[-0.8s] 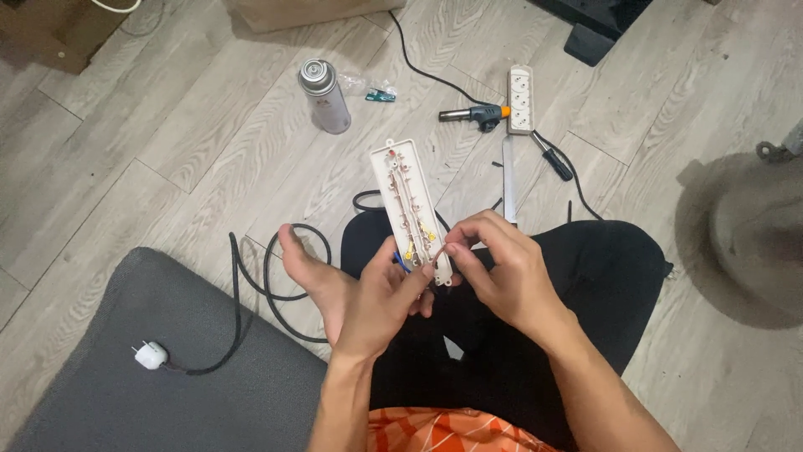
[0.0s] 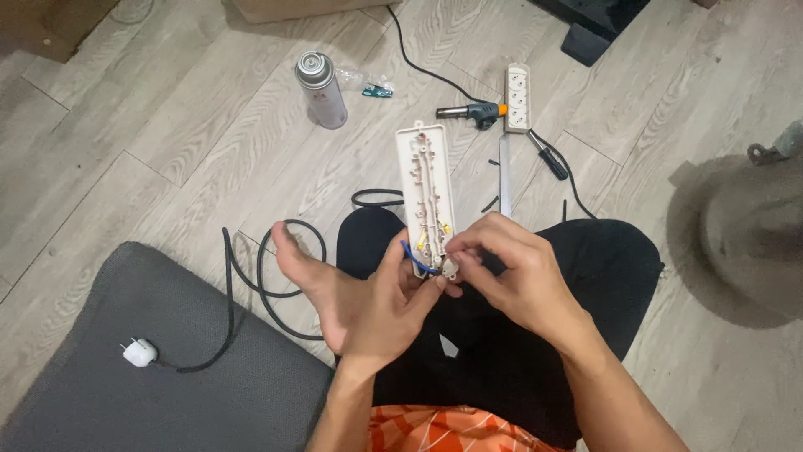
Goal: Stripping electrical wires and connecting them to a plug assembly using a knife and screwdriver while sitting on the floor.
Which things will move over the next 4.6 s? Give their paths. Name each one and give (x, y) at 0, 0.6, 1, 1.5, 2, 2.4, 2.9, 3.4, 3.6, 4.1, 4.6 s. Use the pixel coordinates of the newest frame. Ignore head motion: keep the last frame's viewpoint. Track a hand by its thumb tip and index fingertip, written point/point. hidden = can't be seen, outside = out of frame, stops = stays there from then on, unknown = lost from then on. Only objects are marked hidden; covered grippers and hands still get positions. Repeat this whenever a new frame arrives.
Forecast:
opened white power strip housing: (427, 197) (452, 188) (495, 205) (540, 207) (530, 212) (516, 221) (466, 214) (447, 214) (451, 216) (454, 224) (454, 226)
left hand: (451, 276)/(425, 216) (460, 276)/(437, 220) (472, 299)/(459, 249) (511, 305)/(492, 254) (514, 298)/(514, 262) (501, 307)/(501, 265) (463, 294)/(457, 256) (447, 286)/(446, 254) (448, 287)/(450, 257) (445, 295)/(451, 258) (446, 297)/(448, 262)
right hand: (453, 253)/(450, 253) (482, 253)/(474, 254) (499, 266)/(509, 265) (547, 275)/(551, 276) (531, 281)/(539, 278) (526, 288)/(530, 285) (493, 269)/(493, 265) (463, 248)/(452, 246) (464, 249)/(461, 255) (461, 252)/(444, 251) (468, 254)/(454, 257)

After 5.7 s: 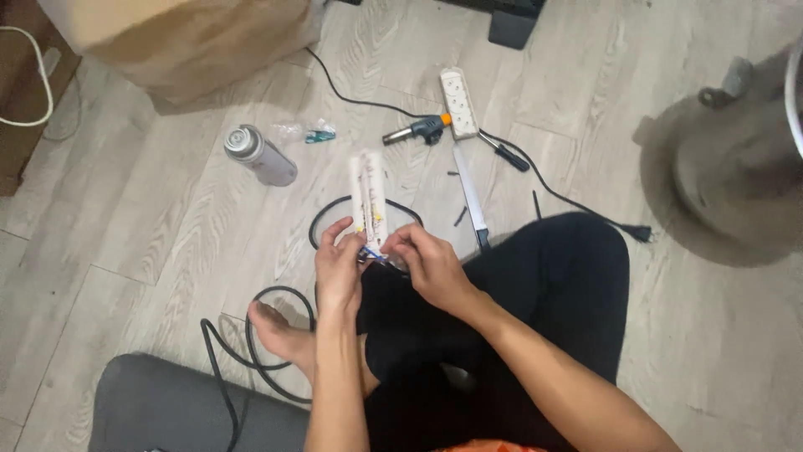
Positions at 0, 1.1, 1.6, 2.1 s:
opened white power strip housing: (368, 201) (342, 191) stops
butane gas canister: (262, 157) (262, 157) (260, 154) (339, 275)
left hand: (365, 231)/(352, 218) (305, 233)/(300, 219) (293, 155)/(247, 149) (363, 294)/(336, 255)
right hand: (393, 243)/(389, 248) (396, 156)/(383, 141) (436, 152)/(430, 135) (400, 148)/(411, 146)

